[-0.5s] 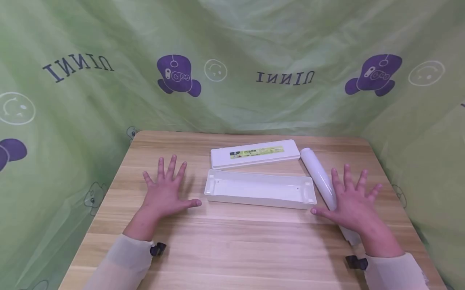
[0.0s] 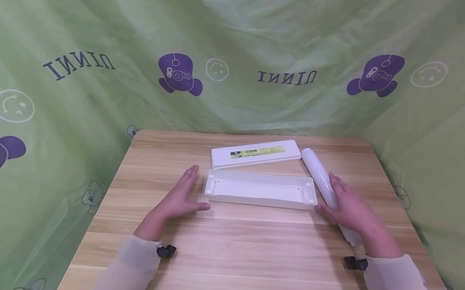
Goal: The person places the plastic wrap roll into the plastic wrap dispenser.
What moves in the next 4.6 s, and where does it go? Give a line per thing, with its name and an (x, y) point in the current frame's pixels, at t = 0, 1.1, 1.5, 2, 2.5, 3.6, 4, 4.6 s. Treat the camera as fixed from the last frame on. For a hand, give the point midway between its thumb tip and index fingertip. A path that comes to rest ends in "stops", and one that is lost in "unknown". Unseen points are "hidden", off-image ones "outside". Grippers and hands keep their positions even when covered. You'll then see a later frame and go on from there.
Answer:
white plastic wrap roll: (328, 193) (328, 192) (328, 192) (328, 192) (329, 192) (332, 187) (332, 184) (330, 180)
left hand: (202, 186) (212, 185) (213, 184) unknown
right hand: (326, 189) (330, 190) (330, 190) (331, 190) (332, 190) (335, 185) (337, 182) (335, 181)

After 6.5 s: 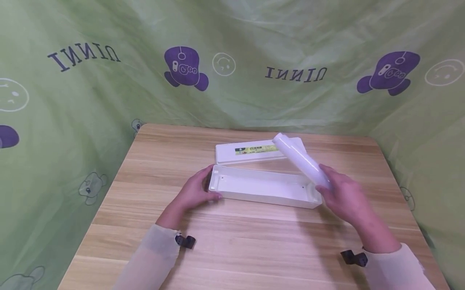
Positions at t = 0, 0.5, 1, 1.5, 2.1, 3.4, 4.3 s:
white plastic wrap roll: (318, 176) (312, 175) (307, 174) (304, 174) (301, 173) (294, 174) (287, 175)
right hand: (321, 177) (315, 175) (310, 175) (307, 175) (304, 175) (295, 175) (288, 176)

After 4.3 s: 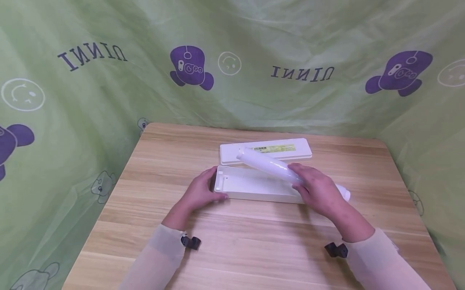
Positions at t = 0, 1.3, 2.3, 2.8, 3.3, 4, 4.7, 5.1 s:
white plastic wrap roll: (291, 176) (283, 177) (274, 180) (273, 180) (273, 181) stops
right hand: (293, 177) (283, 180) (275, 185) stops

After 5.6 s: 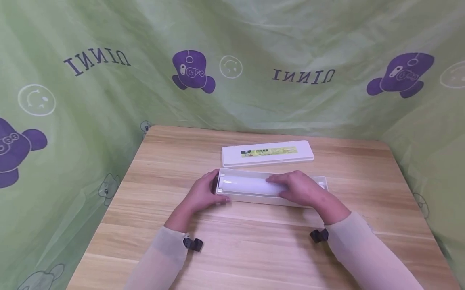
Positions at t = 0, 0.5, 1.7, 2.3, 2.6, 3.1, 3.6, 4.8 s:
right hand: (274, 189) (275, 187) (290, 184) (294, 185) (295, 184) (297, 185) (301, 186) (309, 187)

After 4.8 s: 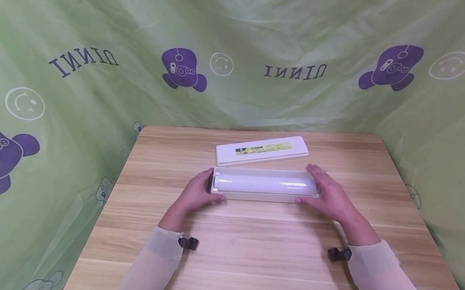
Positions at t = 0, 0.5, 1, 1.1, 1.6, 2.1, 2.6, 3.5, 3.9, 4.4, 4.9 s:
right hand: (303, 184) (308, 183) (313, 183) stops

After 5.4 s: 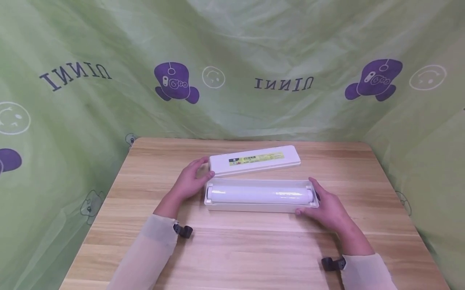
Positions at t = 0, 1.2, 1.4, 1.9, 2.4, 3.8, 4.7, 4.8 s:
left hand: (210, 165) (212, 165) (212, 165) (215, 164) stops

